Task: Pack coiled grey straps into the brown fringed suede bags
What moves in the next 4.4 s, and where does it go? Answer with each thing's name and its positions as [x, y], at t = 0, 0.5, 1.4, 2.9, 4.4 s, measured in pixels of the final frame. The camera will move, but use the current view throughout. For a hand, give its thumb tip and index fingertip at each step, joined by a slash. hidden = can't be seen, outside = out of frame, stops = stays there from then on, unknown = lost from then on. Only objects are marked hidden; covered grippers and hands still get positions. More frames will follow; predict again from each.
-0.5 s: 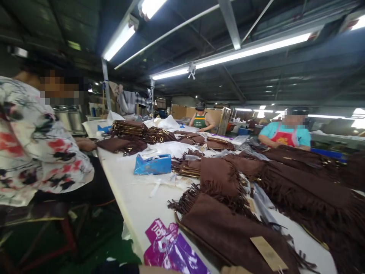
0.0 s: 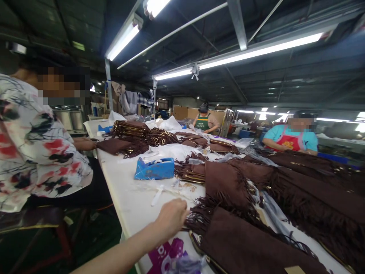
brown fringed suede bag: [251, 244] [251, 244] [251, 244] [259, 256] [250, 247]
left hand: [186, 212]/[184, 214] [168, 192]/[169, 193] [169, 191]/[168, 194] outside outside

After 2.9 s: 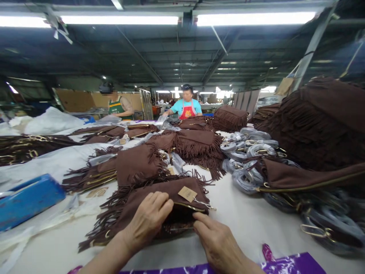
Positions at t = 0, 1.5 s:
left hand: [168, 206]/[171, 205] [186, 202]/[193, 193]
right hand: [203, 229]/[193, 230] [211, 216]/[204, 218]

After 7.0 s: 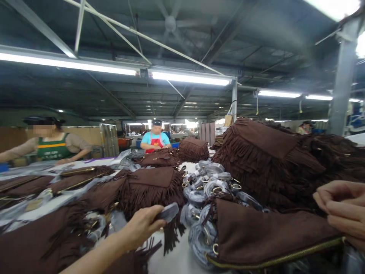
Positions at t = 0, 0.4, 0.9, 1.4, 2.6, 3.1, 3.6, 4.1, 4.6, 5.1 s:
brown fringed suede bag: [125, 263] outside outside outside outside outside outside outside outside outside
coiled grey strap: [167, 213] outside outside outside outside outside stops
right hand: [209, 237]/[201, 248] outside outside outside outside outside outside outside outside outside

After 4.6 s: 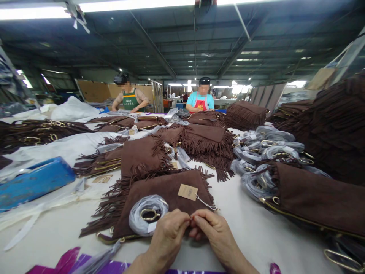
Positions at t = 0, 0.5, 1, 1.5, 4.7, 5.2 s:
brown fringed suede bag: [164, 202] [167, 201] [167, 200] [166, 200] [164, 199] [144, 164]
right hand: [194, 215]/[191, 222] [191, 215]/[191, 228] [191, 214]/[191, 228] [186, 220]/[188, 233] [166, 234]/[160, 228] unknown

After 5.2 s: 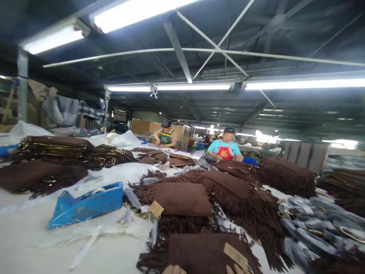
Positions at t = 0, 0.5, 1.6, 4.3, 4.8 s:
brown fringed suede bag: [190, 212] [181, 170] [167, 155] hidden hidden
brown fringed suede bag: [181, 199] [181, 199] [185, 200] [188, 255] [188, 255]

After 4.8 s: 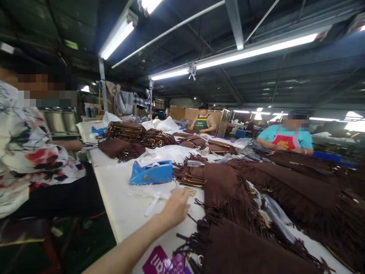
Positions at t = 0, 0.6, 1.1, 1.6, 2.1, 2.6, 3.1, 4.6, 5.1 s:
brown fringed suede bag: [245, 250] [245, 250] [245, 250] [245, 250] [245, 250] [245, 250] [243, 269] [227, 261] [241, 263]
left hand: [190, 209]/[192, 207] [168, 196]/[168, 199] [168, 196]/[168, 199] [168, 195]/[168, 199] [169, 196]/[168, 199] [169, 195]/[170, 194] outside outside outside
right hand: [224, 236]/[226, 213] [200, 214]/[196, 212] [192, 205]/[189, 210] [193, 205]/[194, 209] [183, 196]/[180, 200] [248, 223]/[247, 233] outside outside outside

